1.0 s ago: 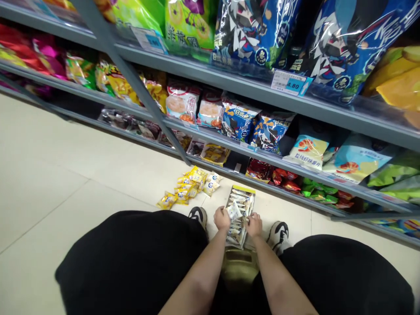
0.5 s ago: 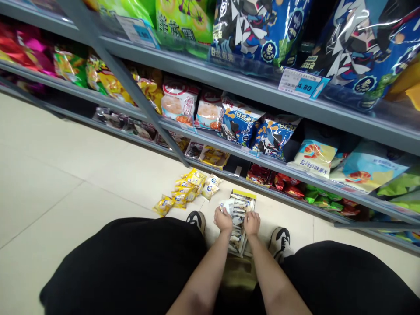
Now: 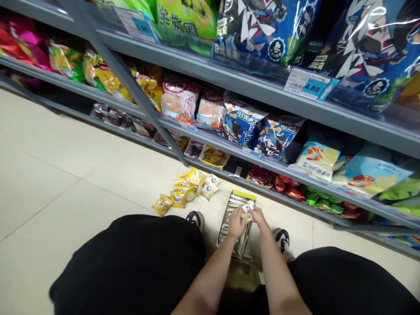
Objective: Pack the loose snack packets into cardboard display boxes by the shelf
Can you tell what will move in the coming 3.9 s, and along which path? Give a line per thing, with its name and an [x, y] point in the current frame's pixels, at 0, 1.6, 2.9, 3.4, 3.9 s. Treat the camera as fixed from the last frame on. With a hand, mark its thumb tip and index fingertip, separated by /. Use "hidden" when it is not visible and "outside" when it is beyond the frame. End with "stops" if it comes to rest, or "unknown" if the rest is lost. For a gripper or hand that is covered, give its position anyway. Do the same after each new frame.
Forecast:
small white snack packet: [247, 212] [215, 213] [210, 216] stops
left hand: [243, 219]/[245, 212] [216, 213]/[213, 214] [232, 202]/[236, 203] [229, 211]/[233, 208] [223, 212]/[226, 210]
right hand: [245, 209]/[246, 210] [246, 202]/[249, 202] unknown

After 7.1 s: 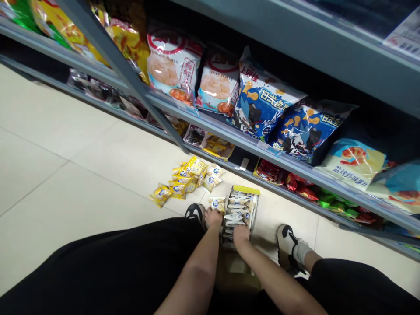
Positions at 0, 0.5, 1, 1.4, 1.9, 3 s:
small white snack packet: [217, 206] [218, 208] [211, 195] [244, 195] [242, 202] hidden
left hand: [222, 212]/[219, 213] [219, 212]/[212, 211] [211, 198]/[209, 199] [240, 200]/[238, 199] [232, 206]/[234, 202] [220, 189]/[214, 183]

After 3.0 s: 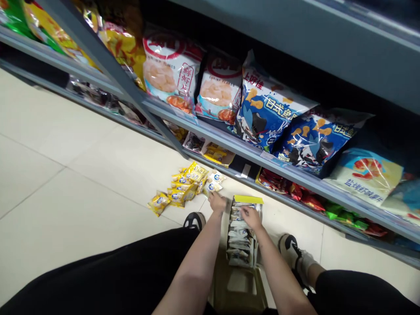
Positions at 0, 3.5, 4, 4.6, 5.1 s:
small white snack packet: [212, 188] [245, 217] hidden hidden hidden
small white snack packet: [217, 177] [217, 177] [217, 177] [214, 186] [218, 202]
left hand: [221, 197]/[215, 190] [240, 216]/[239, 212] [224, 196]/[221, 192] [220, 196]/[221, 183] [220, 202]/[217, 201]

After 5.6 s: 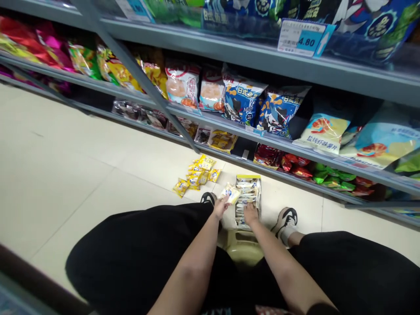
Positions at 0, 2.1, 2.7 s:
small white snack packet: [230, 193] [247, 202] [258, 184]
left hand: [228, 194]/[229, 196] [239, 207]/[239, 203] [238, 189]/[242, 184]
right hand: [244, 215]/[243, 209] [250, 204]/[252, 203] [260, 186]/[261, 193]

